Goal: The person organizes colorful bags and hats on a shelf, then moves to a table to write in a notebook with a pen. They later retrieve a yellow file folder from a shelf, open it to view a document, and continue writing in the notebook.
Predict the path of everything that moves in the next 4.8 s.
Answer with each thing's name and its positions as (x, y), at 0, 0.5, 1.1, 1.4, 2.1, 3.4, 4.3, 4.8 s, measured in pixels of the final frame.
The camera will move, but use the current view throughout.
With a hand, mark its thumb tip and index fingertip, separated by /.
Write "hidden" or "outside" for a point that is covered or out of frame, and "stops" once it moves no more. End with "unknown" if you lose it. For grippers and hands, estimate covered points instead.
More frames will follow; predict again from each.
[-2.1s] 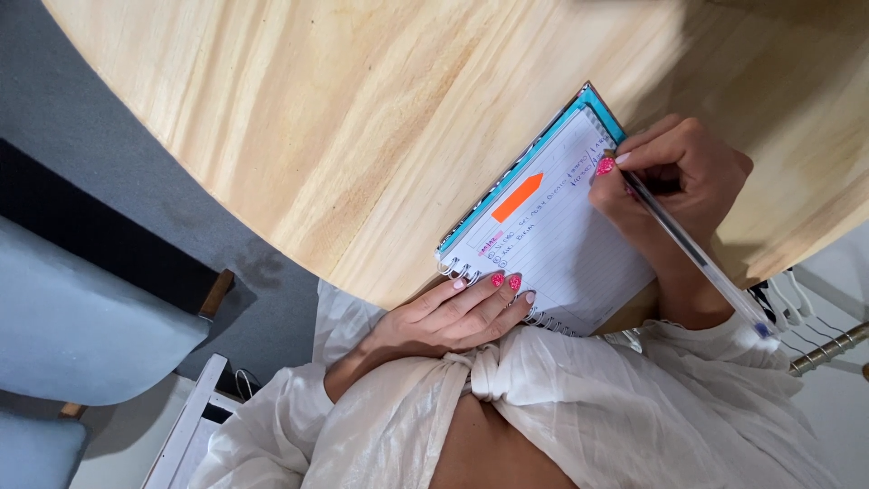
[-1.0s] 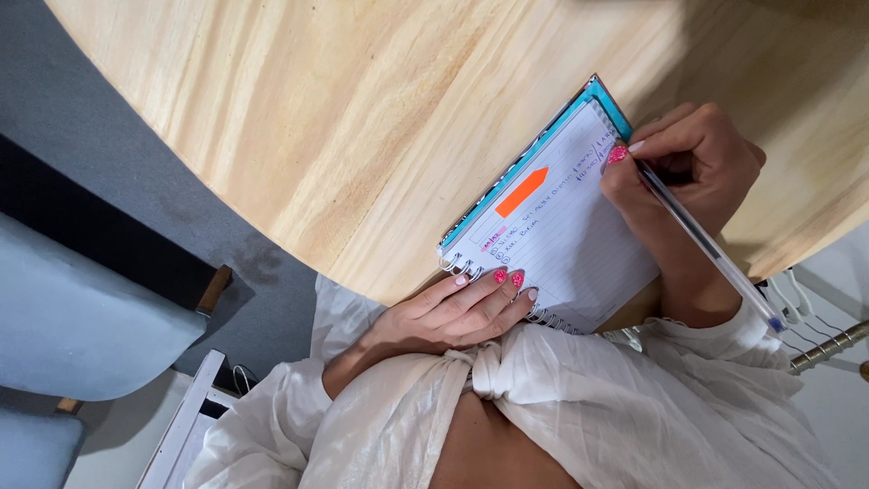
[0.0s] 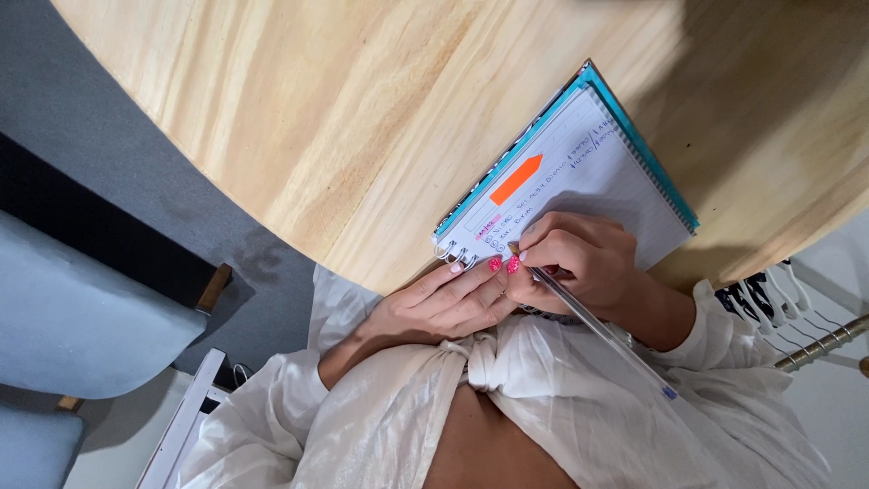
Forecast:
clear ballpoint pen: (595, 323) (589, 323) (590, 324) (593, 321) (591, 321) (600, 318) (614, 307) (615, 305)
right hand: (522, 255)/(529, 265) (523, 253)/(531, 264) (526, 252)/(533, 264) (526, 248)/(532, 261) (525, 249)/(535, 254) (520, 261)/(540, 249) (526, 249)/(546, 240) (531, 250)/(550, 239)

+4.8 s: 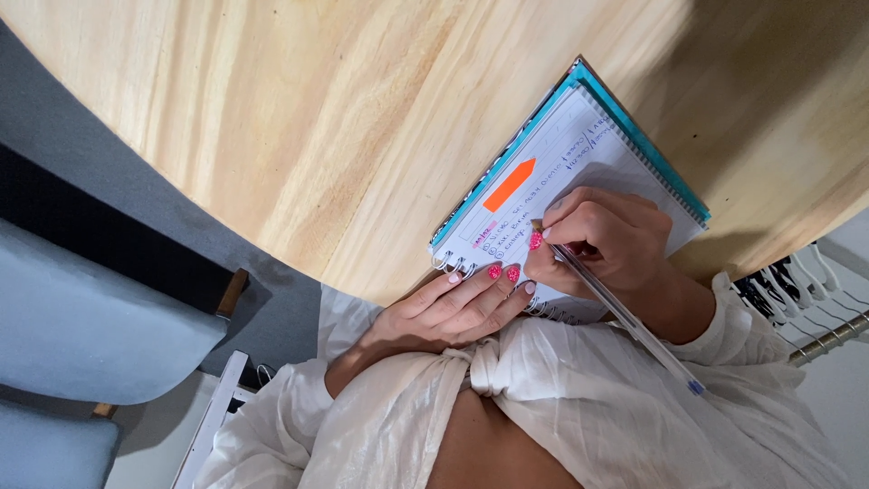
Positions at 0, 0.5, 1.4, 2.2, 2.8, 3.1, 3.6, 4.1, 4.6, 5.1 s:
clear ballpoint pen: (619, 310) (623, 307) (644, 303) (643, 290) (646, 287) (647, 285) (654, 282) (671, 271) (662, 272) (674, 263)
left hand: (497, 305)/(529, 289) (497, 308)/(528, 289) (497, 308)/(527, 290) (501, 306)/(531, 289) (500, 307)/(531, 289) (500, 307)/(531, 289) (506, 302)/(531, 290) (499, 309)/(532, 289) (501, 307)/(535, 289) (517, 296)/(532, 289)
right hand: (530, 255)/(548, 243) (537, 246)/(551, 235) (545, 247)/(559, 225) (543, 242)/(565, 222) (549, 233)/(570, 213) (551, 235)/(574, 216) (566, 218)/(584, 215) (562, 218)/(580, 203) (566, 220)/(584, 204) (588, 187)/(601, 189)

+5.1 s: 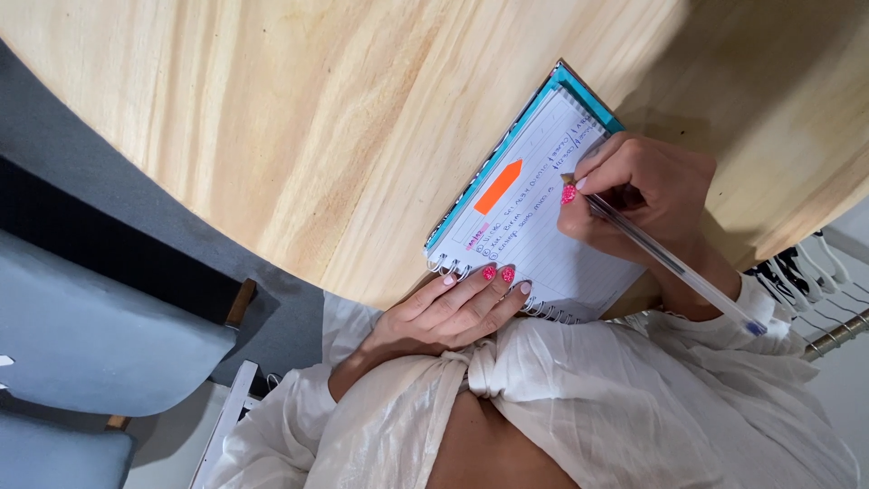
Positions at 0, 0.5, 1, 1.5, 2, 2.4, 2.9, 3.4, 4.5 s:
clear ballpoint pen: (665, 257) (702, 241) (690, 240) (676, 242) (680, 245) (680, 243) (679, 241) (689, 241) (690, 229)
right hand: (579, 185)/(590, 188) (591, 177)/(607, 180) (597, 170)/(611, 172) (579, 178)/(596, 182) (583, 179)/(599, 182) (586, 176)/(599, 179) (588, 175)/(602, 176) (596, 171)/(610, 171) (597, 163)/(614, 163)

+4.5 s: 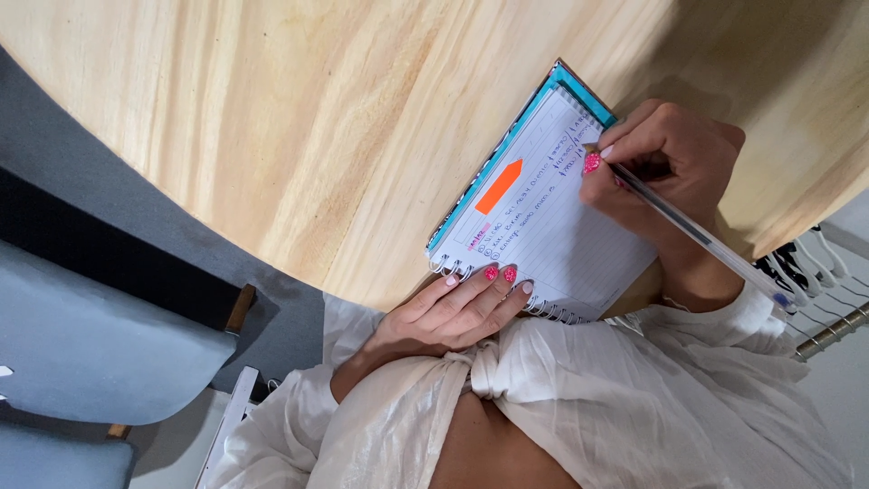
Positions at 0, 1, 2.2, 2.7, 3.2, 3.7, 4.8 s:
clear ballpoint pen: (688, 225) (692, 223) (604, 326) (597, 326) (593, 325) (734, 306) hidden
teal spiral notebook: (561, 194) (562, 195) (546, 202) (553, 204) (552, 207) (587, 316) outside
left hand: (515, 294)/(528, 289) (518, 296)/(528, 287) (495, 310)/(518, 288) (492, 310)/(512, 290) (494, 318)/(523, 301) (483, 324)/(517, 308) outside
right hand: (595, 161)/(612, 161) (598, 155)/(621, 154) (510, 274)/(524, 277) (516, 263)/(527, 276) (513, 267)/(527, 277) (665, 233)/(671, 218) outside

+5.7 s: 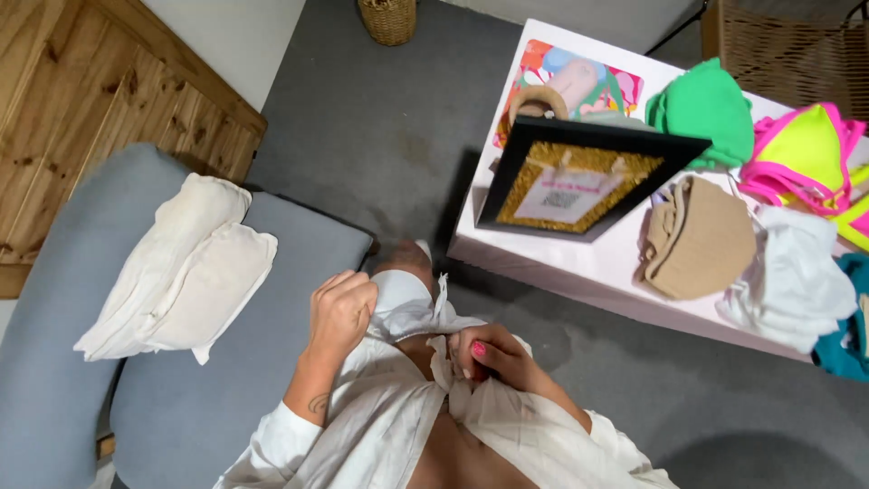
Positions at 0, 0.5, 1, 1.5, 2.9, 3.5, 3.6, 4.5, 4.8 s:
file box with yellow dividers: hidden hidden hidden hidden hidden (690, 69) (683, 20) (286, 65) (309, 201)
left hand: (370, 279)/(361, 314) outside outside outside outside outside outside outside (363, 75)/(391, 55)
right hand: (465, 343)/(458, 378) (391, 44)/(376, 57) outside outside (595, 262)/(587, 271) (669, 34)/(677, 39) outside (282, 13)/(288, 26) (294, 150)/(302, 159)

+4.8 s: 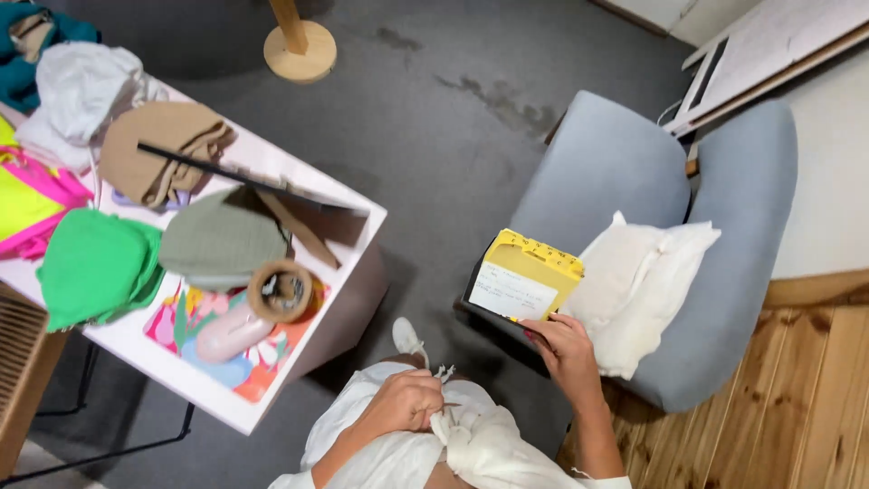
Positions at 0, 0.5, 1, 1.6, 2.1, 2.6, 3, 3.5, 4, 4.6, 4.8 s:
file box with yellow dividers: (521, 280) (485, 68) outside outside outside outside outside outside outside outside outside
left hand: (451, 400)/(417, 416) (440, 181)/(456, 183) outside outside outside outside outside outside outside outside outside
right hand: (532, 337)/(525, 324) (510, 107)/(503, 101) outside outside outside outside outside outside outside outside outside

